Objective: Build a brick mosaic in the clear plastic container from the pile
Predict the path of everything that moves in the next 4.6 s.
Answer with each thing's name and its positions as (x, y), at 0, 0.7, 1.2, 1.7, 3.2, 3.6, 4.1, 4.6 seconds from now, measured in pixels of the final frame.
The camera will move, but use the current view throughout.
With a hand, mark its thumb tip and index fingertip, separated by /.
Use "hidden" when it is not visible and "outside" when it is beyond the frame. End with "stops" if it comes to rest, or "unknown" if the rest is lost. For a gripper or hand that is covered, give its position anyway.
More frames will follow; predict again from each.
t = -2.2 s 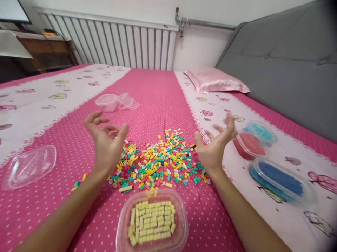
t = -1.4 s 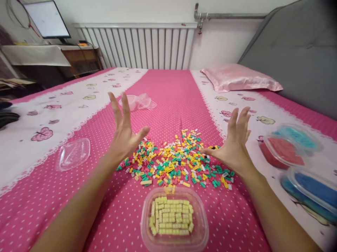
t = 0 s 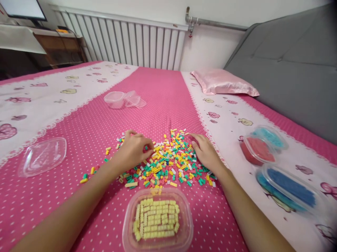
small pale yellow brick: hidden (169, 173) (177, 210) (174, 206) (167, 199) (167, 199) (166, 198) hidden
left hand: (153, 150)/(153, 152) (172, 178)/(167, 171) (165, 171)/(164, 168) (165, 171)/(168, 165) (167, 173)/(171, 169) (165, 173)/(169, 169) (161, 183)/(156, 183) (161, 188)/(152, 190)
right hand: (188, 141)/(189, 133) (176, 177)/(174, 179) (181, 205)/(183, 205) (182, 195)/(178, 200) (174, 190)/(175, 199) (172, 188)/(173, 197) (169, 188)/(173, 197) (167, 186)/(171, 195)

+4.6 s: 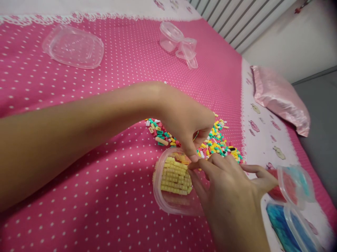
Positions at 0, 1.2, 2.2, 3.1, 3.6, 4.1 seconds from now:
clear plastic container with yellow brick mosaic: (180, 181) (179, 181) (182, 181) (186, 200) stops
small pale yellow brick: hidden hidden hidden (240, 141) (217, 175) (201, 189)
left hand: (201, 159)/(185, 154) (195, 161)/(182, 153) (193, 160)/(188, 154) (214, 156)/(195, 148) (198, 157)/(197, 156) (200, 162)/(195, 161)
right hand: (201, 160)/(192, 169) (198, 160)/(191, 169) (225, 133)/(227, 126) (243, 148)/(238, 143) (224, 180)/(213, 174) (210, 191)/(209, 188)

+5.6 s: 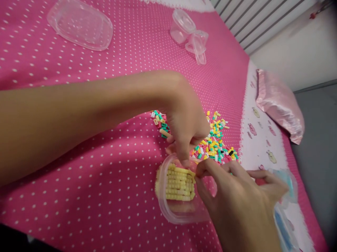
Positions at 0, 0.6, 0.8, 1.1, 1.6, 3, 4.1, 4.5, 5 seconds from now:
clear plastic container with yellow brick mosaic: (185, 189) (184, 193) (184, 194) (183, 194) (181, 194) (180, 195) (175, 194) (177, 197) (184, 196)
small pale yellow brick: (194, 176) (183, 176) (179, 177) (171, 177) (173, 176) hidden (166, 176) (169, 176) (175, 175)
left hand: (180, 162)/(168, 151) (181, 155)/(175, 162) (180, 158)/(182, 166) (181, 161)/(178, 164) (181, 154)/(191, 165) (181, 152)/(184, 163) (172, 157)/(177, 160) (176, 154)/(183, 163) (183, 157)/(187, 163)
right hand: (212, 174)/(203, 178) (188, 164)/(177, 180) (185, 163)/(174, 175) (190, 168)/(174, 182) (195, 168)/(176, 177) unknown

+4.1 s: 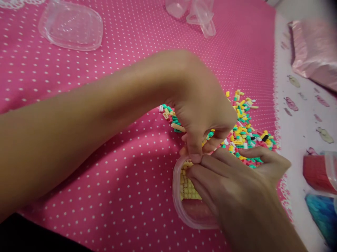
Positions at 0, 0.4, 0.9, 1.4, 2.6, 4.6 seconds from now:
clear plastic container with yellow brick mosaic: (199, 191) (203, 195) (215, 195) (210, 191) (221, 192) (222, 194)
small pale yellow brick: (185, 173) (189, 174) (196, 172) (197, 169) hidden hidden
left hand: (189, 152)/(195, 155) (194, 148)/(203, 158) (203, 152)/(209, 158) (205, 152)/(208, 157) (236, 152)/(221, 146) (159, 124)/(159, 105)
right hand: (201, 171)/(188, 183) (209, 174)/(195, 181) (234, 179)/(218, 186) (230, 179)/(213, 187) (261, 149)/(245, 158) unknown

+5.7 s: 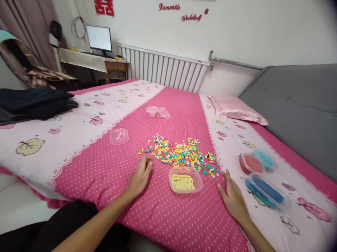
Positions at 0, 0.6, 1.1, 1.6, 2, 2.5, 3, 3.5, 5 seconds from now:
long pale yellow brick: hidden hidden (168, 158) (171, 157) (173, 155) (178, 165) hidden hidden (176, 160)
small pale yellow brick: hidden hidden hidden hidden (183, 153) (184, 173) (182, 176) stops
left hand: (155, 161)/(154, 156) (171, 140)/(169, 138) (171, 158)/(168, 159) (173, 157)/(173, 158) (172, 157)/(173, 156) (176, 163)/(176, 169) (173, 159)/(173, 165) (171, 160)/(172, 164) (175, 158)/(174, 161)
right hand: (216, 181)/(220, 171) (206, 133)/(206, 129) (192, 148)/(188, 147) (183, 154)/(180, 153) (185, 153)/(185, 153) (190, 174)/(185, 175) stops

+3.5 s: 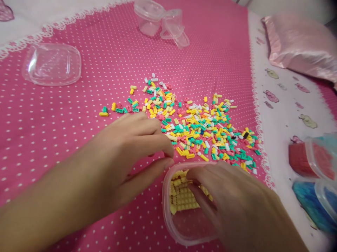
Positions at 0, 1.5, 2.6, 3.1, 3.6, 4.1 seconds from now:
left hand: (167, 155)/(169, 164) (182, 158)/(174, 162) (179, 160)/(174, 168) (178, 158)/(174, 165) (175, 157)/(171, 166) (176, 160)/(170, 170)
right hand: (205, 182)/(192, 187) (199, 177)/(191, 183) (215, 179)/(203, 179) (203, 183)/(192, 184) (210, 182)/(182, 180) (194, 183)/(182, 181)

